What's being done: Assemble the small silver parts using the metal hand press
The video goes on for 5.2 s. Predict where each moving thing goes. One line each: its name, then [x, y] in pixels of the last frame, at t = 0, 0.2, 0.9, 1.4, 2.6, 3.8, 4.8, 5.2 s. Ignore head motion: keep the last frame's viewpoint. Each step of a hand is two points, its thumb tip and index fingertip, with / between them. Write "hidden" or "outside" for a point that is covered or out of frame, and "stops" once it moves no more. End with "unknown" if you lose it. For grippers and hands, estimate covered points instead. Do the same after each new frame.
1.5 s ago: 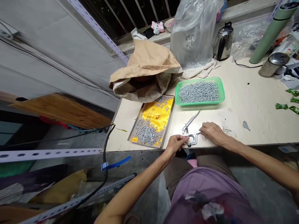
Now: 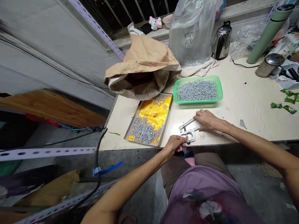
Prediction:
metal hand press: [190, 131] [190, 132] [186, 130] [184, 127] [190, 132] [187, 132] stops
small silver part: hidden hidden hidden hidden hidden hidden [172, 130] [178, 136]
left hand: [188, 138]/[185, 144] [186, 133]/[185, 136] [197, 128]/[201, 124] [198, 126]/[199, 124] [185, 138]/[183, 143] [160, 112]/[162, 116] [171, 127]/[171, 127] [176, 138]/[178, 139]
right hand: [199, 130]/[195, 120] [199, 129]/[196, 121] [202, 125]/[201, 126] [200, 124]/[202, 124] [201, 133]/[198, 124] [198, 129]/[195, 129] stops

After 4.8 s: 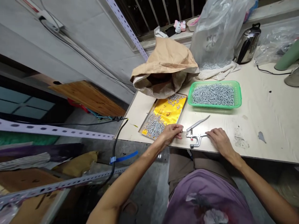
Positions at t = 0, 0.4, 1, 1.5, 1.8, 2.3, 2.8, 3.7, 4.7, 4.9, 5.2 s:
metal hand press: [196, 135] [196, 135] [196, 134] [196, 135] [196, 135] [197, 135] [197, 135] [198, 135] [204, 135] [203, 133] [195, 134]
small silver part: [183, 131] [188, 138] [191, 140] [191, 141] [191, 142] [191, 143] [191, 143] [192, 139] hidden hidden hidden
left hand: [182, 128]/[182, 128] [186, 140]/[187, 141] [193, 138]/[190, 141] [194, 141]/[191, 144] [193, 142]/[190, 147] [194, 143]/[191, 147] [194, 142]/[191, 147] [195, 140]/[192, 142] [206, 135]/[204, 135] [206, 135]/[206, 129] [216, 149]/[215, 137]
right hand: [209, 134]/[205, 134] [209, 135]/[205, 134] [209, 135]/[205, 134] [209, 135]/[205, 135] [209, 136]/[205, 135] [210, 132]/[206, 133] [204, 123]/[204, 122] [208, 138]/[208, 130] [209, 134]/[210, 136] [210, 135]/[208, 127] [210, 122]/[209, 120]

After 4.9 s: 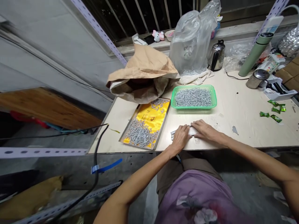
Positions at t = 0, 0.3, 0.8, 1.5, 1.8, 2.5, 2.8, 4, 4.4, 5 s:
metal hand press: [188, 134] [180, 136] [182, 129] [180, 139] [180, 137] [181, 139] [181, 138] [182, 138] [183, 138] [184, 138]
left hand: [191, 135]/[190, 129] [200, 146]/[198, 136] [202, 148]/[200, 138] [204, 150]/[200, 137] [203, 149]/[199, 136] [205, 150]/[200, 136] stops
right hand: [194, 135]/[191, 127] [193, 123]/[192, 121] [176, 144]/[175, 146] [155, 115]/[151, 115] [175, 91]/[174, 92] [151, 128]/[152, 130] [152, 112]/[152, 113] [158, 118]/[161, 118] [157, 125]/[158, 127] [159, 108]/[159, 112]

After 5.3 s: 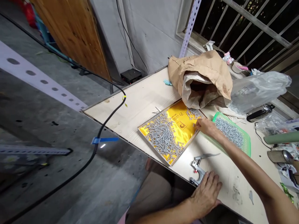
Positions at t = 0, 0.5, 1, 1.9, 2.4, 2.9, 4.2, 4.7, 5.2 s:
metal hand press: [199, 169] [198, 169] [197, 170] [209, 177] [198, 168] [200, 168] [196, 167] [200, 169] [205, 171]
small silver part: hidden hidden hidden [207, 169] [194, 173] [190, 173] [191, 174] [190, 174] hidden
left hand: [223, 202]/[220, 181] [223, 203]/[220, 181] [221, 202]/[219, 181] [213, 172]/[205, 169] [199, 175]/[189, 177] [190, 172]/[186, 177] [193, 176]/[189, 177] [194, 175]/[187, 177] [199, 175]/[202, 165]
right hand: [198, 127]/[196, 126] [197, 120]/[194, 119] [184, 142]/[181, 143] [209, 170]/[203, 164] [210, 179]/[206, 177] [212, 180]/[207, 180] [203, 179]/[205, 152] [207, 177]/[207, 162] [208, 178]/[207, 164]

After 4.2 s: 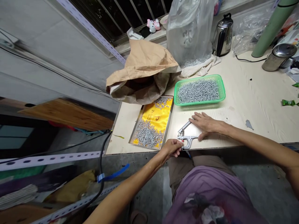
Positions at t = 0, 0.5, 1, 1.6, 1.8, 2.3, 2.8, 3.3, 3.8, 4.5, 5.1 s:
metal hand press: [187, 135] [187, 135] [192, 134] [197, 134] [198, 134] [198, 134] [195, 131] [189, 132] [184, 134] [186, 134] [187, 134]
left hand: [186, 143]/[182, 146] [186, 142]/[181, 146] [188, 140]/[187, 132] [198, 138]/[198, 131] [199, 138]/[197, 135] [198, 137]/[197, 136] [199, 136]/[198, 122] [177, 155]/[180, 151] [179, 150]/[183, 146] [204, 152]/[201, 139] [166, 132]/[169, 131]
right hand: [198, 139]/[189, 120] [198, 136]/[191, 126] [199, 136]/[191, 128] [203, 139]/[201, 130] [203, 137]/[203, 135] [201, 137]/[204, 137] [204, 136]/[199, 121] [183, 139]/[184, 142] [177, 140]/[178, 142] [197, 122]/[194, 121] [192, 132]/[195, 132]

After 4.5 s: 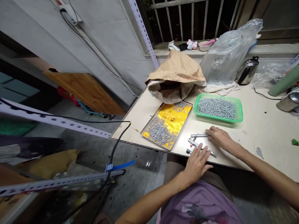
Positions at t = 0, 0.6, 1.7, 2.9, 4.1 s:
metal hand press: [196, 144] [198, 144] [202, 142] [202, 143] [206, 145]
small silver part: hidden hidden [187, 139] [196, 150] hidden
left hand: [210, 167]/[211, 152] [179, 136]/[181, 135] [187, 140]/[186, 140] [200, 150]/[194, 153] [208, 147]/[210, 134]
right hand: [210, 135]/[206, 134] [204, 143]/[205, 144] [210, 144]/[210, 146] [209, 148]/[208, 144] [212, 151]/[209, 136]

